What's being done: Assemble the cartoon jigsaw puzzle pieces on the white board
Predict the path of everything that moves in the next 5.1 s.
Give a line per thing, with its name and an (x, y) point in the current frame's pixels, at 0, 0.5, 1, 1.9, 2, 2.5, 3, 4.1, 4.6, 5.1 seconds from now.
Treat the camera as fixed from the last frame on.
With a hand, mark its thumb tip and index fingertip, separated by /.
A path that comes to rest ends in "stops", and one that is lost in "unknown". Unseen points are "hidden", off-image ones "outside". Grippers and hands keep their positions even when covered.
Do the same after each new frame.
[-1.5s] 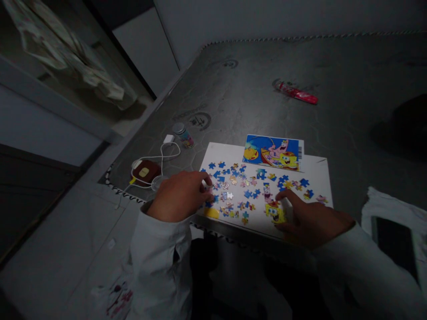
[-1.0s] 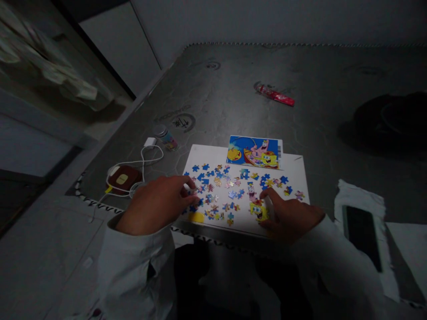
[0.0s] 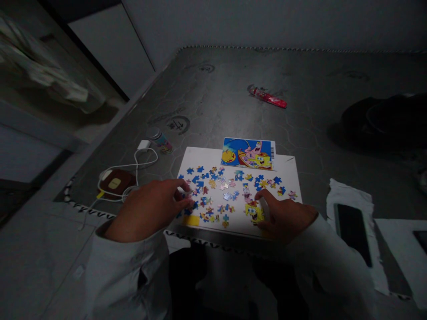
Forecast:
left hand: (190, 198)/(188, 195) (190, 198)/(188, 194) (189, 199)/(188, 195) (190, 198)/(189, 195) (190, 198)/(189, 194) (191, 198)/(188, 194) (191, 198)/(188, 194) (191, 198)/(188, 195) (189, 202)/(191, 195) (170, 195)/(174, 190)
right hand: (258, 223)/(257, 201) (258, 224)/(258, 201) (259, 221)/(257, 201) (254, 217)/(249, 198) (253, 215)/(249, 197) (253, 212)/(251, 192) (253, 212)/(250, 198) (253, 209)/(252, 193) (256, 209)/(256, 197) (256, 209)/(257, 199)

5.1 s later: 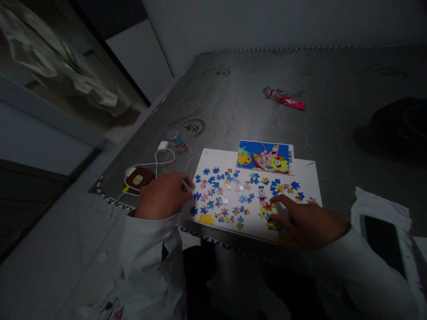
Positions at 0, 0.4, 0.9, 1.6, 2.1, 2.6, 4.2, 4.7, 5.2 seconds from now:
left hand: (187, 193)/(190, 189) (190, 196)/(194, 193) (192, 199)/(195, 195) (192, 202)/(193, 198) (192, 199)/(196, 195) (203, 197)/(197, 192) (198, 185)/(198, 192) (198, 184)/(196, 194) unknown

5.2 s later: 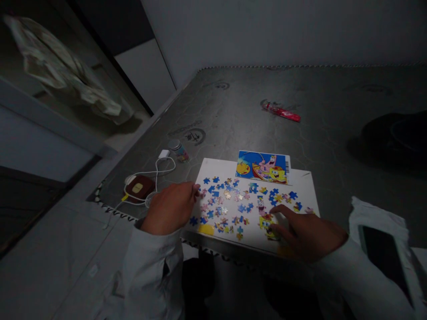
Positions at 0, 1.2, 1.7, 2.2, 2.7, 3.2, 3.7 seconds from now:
right hand: (272, 223)/(271, 215) (275, 220)/(275, 214) (278, 219)/(278, 212) (277, 219)/(278, 211) (289, 216)/(290, 209) (312, 211)/(314, 206) (316, 210)/(315, 207)

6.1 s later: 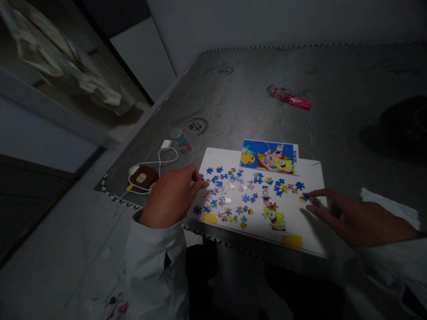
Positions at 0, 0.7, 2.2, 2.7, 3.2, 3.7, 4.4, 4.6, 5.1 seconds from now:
left hand: (203, 182)/(197, 184) (205, 186)/(205, 179) (208, 196)/(207, 189) (208, 196)/(206, 189) (208, 193)/(207, 186) (205, 190)/(205, 185) (202, 184)/(207, 180) (202, 182)/(208, 179) (199, 186)/(204, 189)

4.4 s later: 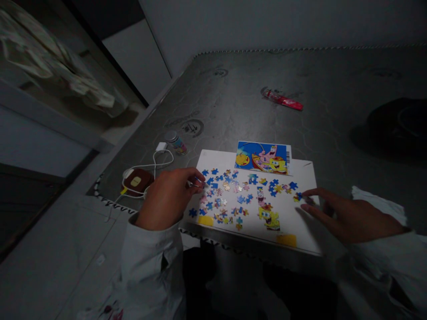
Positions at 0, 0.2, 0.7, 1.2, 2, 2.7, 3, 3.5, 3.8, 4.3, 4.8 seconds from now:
left hand: (197, 186)/(203, 182) (198, 184)/(204, 181) (195, 189)/(200, 191) (191, 188)/(195, 188) (192, 199)/(190, 197) (192, 196)/(191, 195) (187, 193)/(189, 194) (202, 191)/(204, 195) (217, 190)/(218, 191) (224, 196)/(227, 194) (225, 196)/(226, 194)

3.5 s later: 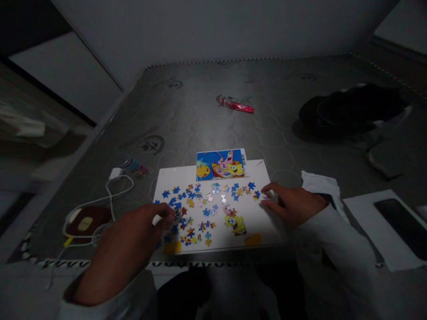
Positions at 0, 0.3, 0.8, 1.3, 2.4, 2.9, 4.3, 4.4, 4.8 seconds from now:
left hand: (165, 216)/(170, 219) (181, 210)/(184, 210) (191, 213)/(195, 210) (192, 213)/(193, 211) (171, 235)/(174, 228) (171, 235)/(176, 229) (177, 230)/(179, 225) (178, 223)/(181, 218) (165, 216)/(171, 214)

